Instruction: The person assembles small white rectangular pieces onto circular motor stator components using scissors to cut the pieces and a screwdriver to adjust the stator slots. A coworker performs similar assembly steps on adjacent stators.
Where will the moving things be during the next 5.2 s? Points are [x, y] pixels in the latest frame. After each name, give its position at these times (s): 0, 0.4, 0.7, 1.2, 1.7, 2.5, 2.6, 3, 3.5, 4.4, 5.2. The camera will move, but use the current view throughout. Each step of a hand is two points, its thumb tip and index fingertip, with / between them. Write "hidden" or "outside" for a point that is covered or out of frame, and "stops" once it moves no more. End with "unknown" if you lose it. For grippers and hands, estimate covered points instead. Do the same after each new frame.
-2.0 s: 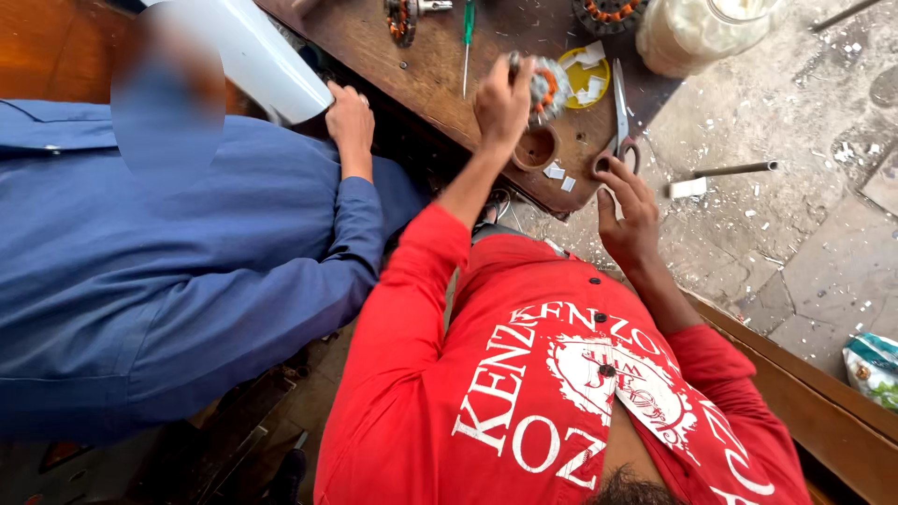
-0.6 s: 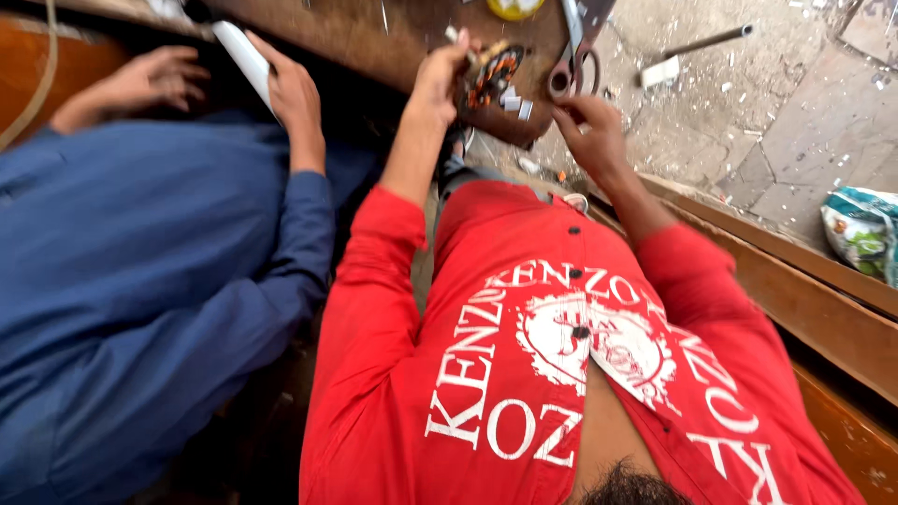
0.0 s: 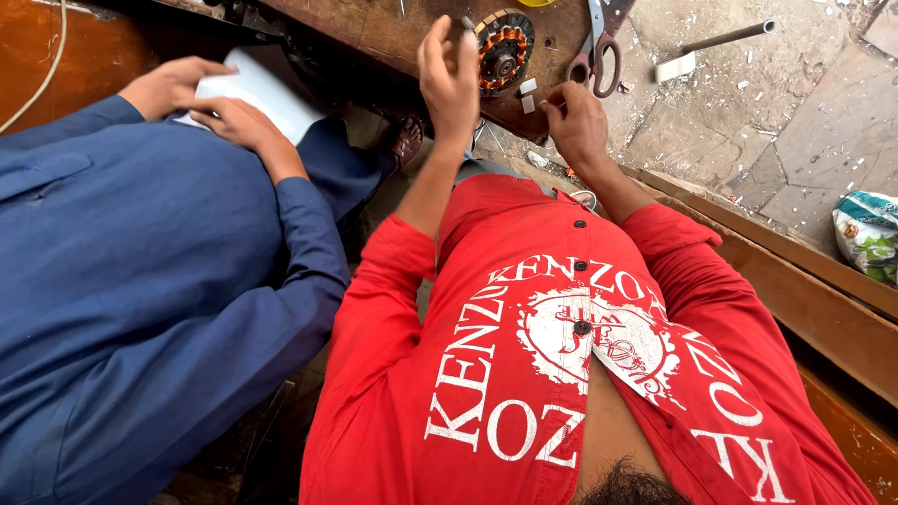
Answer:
dark stator with copper coils: [500, 52] [500, 52] [500, 52] [500, 52] [500, 52] [475, 86] [471, 80] [488, 60] [497, 60] [432, 129] [432, 129]
small white insulation piece: [529, 104] [524, 114] [516, 96] [513, 109] [505, 67] hidden hidden hidden hidden hidden hidden
small white insulation piece: hidden hidden hidden hidden hidden hidden hidden [527, 103] [531, 90] [538, 65] [493, 102]
left hand: [473, 43]/[458, 28] [517, 111]/[517, 103] [512, 100]/[509, 91] [504, 113]/[505, 106] [480, 79]/[480, 65] [470, 22]/[483, 7] [470, 24]/[484, 9] [476, 19]/[481, 3] outside outside [71, 18]/outside
right hand: [547, 105]/[553, 97] [537, 110]/[532, 103] [525, 102]/[522, 90] [519, 110]/[514, 104] [505, 69]/[508, 66] [470, 58]/[470, 48] [469, 52]/[470, 44] [518, 57]/[524, 45] [542, 86]/[544, 73] [550, 67]/[548, 66] [511, 98]/[509, 95]

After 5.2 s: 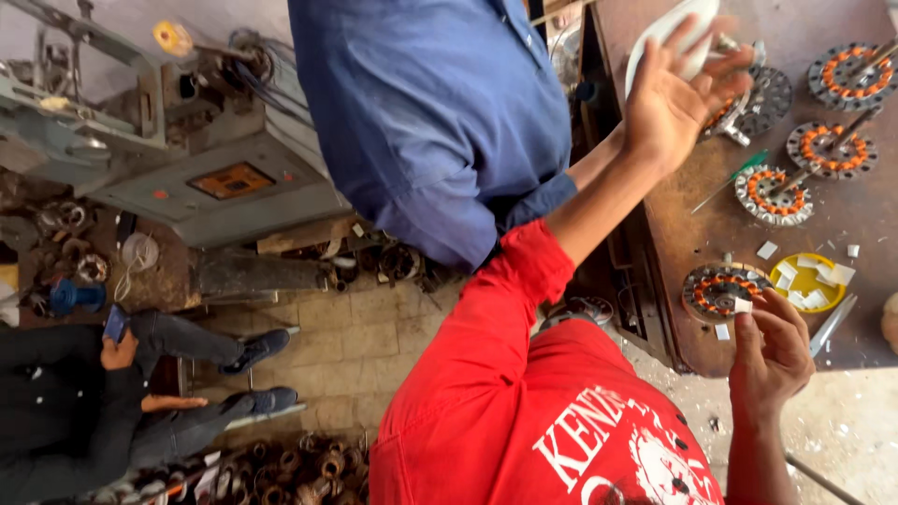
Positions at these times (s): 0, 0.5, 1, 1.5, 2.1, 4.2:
dark stator with copper coils: [725, 292] [725, 292] [725, 292] [725, 292] [751, 287] [739, 294]
small white insulation piece: [742, 306] [746, 316] [726, 323] [733, 305] [742, 286] hidden
left hand: [696, 55]/[769, 55] [739, 328]/[747, 314] [703, 311]/[714, 309] [690, 323]/[698, 319] [721, 263]/[733, 264] [711, 276]/[718, 267]
right hand: [743, 317]/[743, 314] [746, 334]/[741, 324] [706, 327]/[718, 316] [695, 327]/[702, 325] [734, 290]/[739, 292] unknown

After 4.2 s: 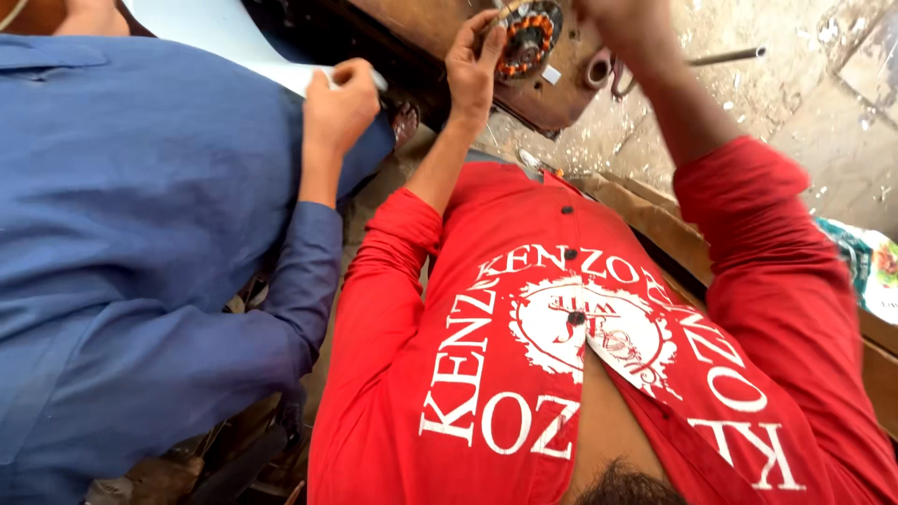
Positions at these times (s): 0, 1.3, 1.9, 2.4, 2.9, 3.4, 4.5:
dark stator with copper coils: [525, 39] [506, 80] [506, 80] [506, 80] [506, 80] [506, 80] [490, 73]
small white insulation piece: [551, 74] [482, 70] [547, 115] [536, 120] [524, 125] [534, 126] hidden
left hand: [499, 35]/[496, 17] [471, 72]/[472, 58] [555, 116]/[564, 103] [557, 128]/[569, 113] [516, 126]/[525, 115] [528, 149]/[530, 140] [480, 49]/[494, 41]

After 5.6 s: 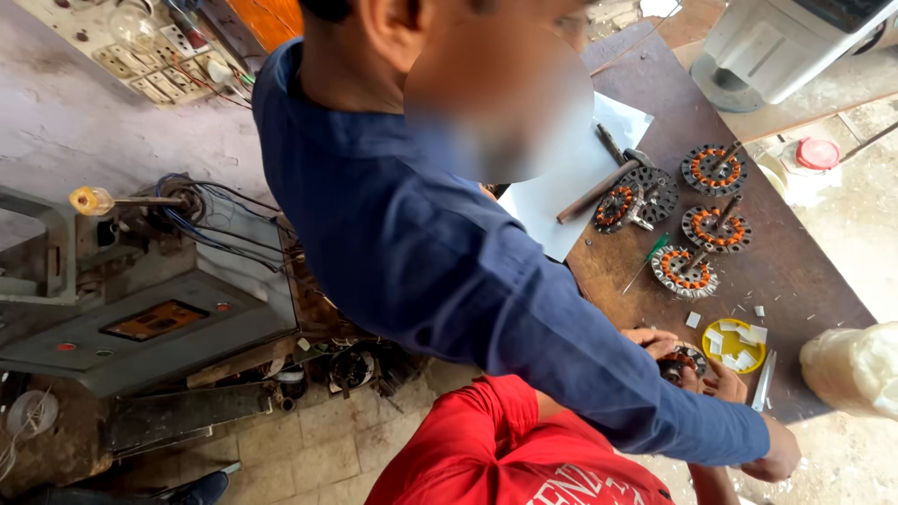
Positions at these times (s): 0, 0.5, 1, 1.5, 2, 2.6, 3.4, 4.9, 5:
dark stator with copper coils: [681, 363] [666, 350] [651, 363] [657, 380] stops
yellow plastic lid: [734, 345] [734, 345] [734, 345] [734, 345] [724, 370] [695, 357] [716, 365] [738, 369] [738, 371]
left hand: [658, 328]/[663, 320] [643, 304]/[643, 289] [630, 344]/[626, 324] [512, 227]/[512, 229] [502, 216]/[502, 217] [568, 356]/[562, 341] [601, 417]/[608, 400] [604, 393]/[609, 389] [604, 393]/[609, 389]
right hand: [683, 363]/[713, 355] [630, 380]/[687, 356] [645, 370]/[676, 348] [717, 408]/[728, 399] [717, 387]/[728, 377] [694, 367]/[711, 374] [686, 415]/[697, 402] [734, 363]/[747, 362] [736, 364]/[747, 363]

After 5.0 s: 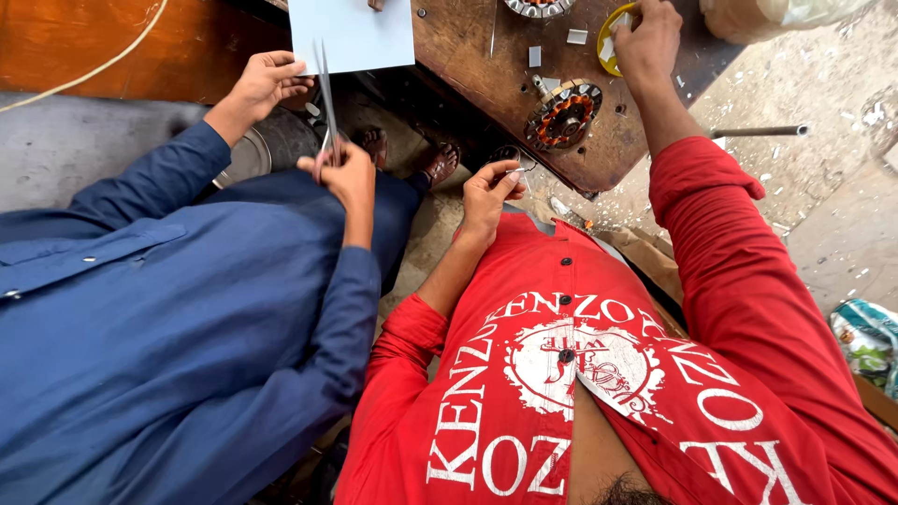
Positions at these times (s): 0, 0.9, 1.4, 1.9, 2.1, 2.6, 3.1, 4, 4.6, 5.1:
yellow plastic lid: [622, 39] [619, 42] [623, 44] [623, 35] [624, 33] [618, 37] [610, 40] [602, 35] [597, 58] [594, 50]
stack of white insulation pieces: [516, 171] [510, 172] [514, 172] [509, 174] [509, 173] [509, 177] [512, 179] [496, 164] [480, 152] [466, 141]
left hand: [513, 174]/[516, 165] [510, 176]/[513, 166] [512, 174]/[515, 164] [507, 174]/[510, 165] [506, 176]/[509, 166] [507, 178]/[510, 169] [506, 179]/[510, 171] [495, 167]/[496, 155] unknown
right hand: [622, 25]/[633, 13] [613, 25]/[631, 17] [609, 55]/[623, 24] [603, 49]/[611, 24] [604, 47]/[615, 24] [605, 51]/[617, 41] [598, 51]/[609, 42] [601, 44]/[615, 8] [609, 46]/[607, 28] unknown

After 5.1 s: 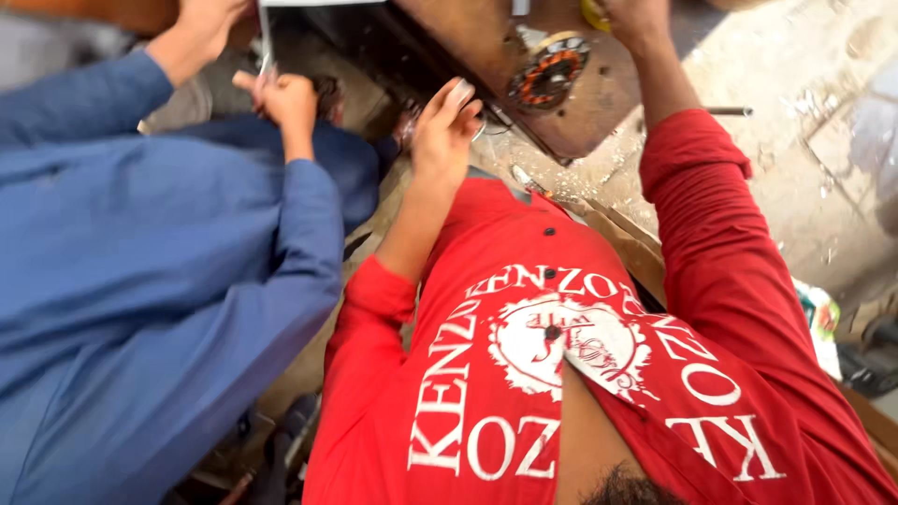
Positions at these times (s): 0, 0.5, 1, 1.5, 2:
yellow plastic lid: [604, 7] outside [608, 1] [547, 63] [547, 63]
stack of white insulation pieces: [462, 93] [455, 105] [467, 105] [475, 74] hidden
left hand: [455, 92]/[457, 79] [450, 107]/[450, 97] [457, 107]/[457, 96] [467, 77]/[470, 59] [488, 92]/[494, 72]

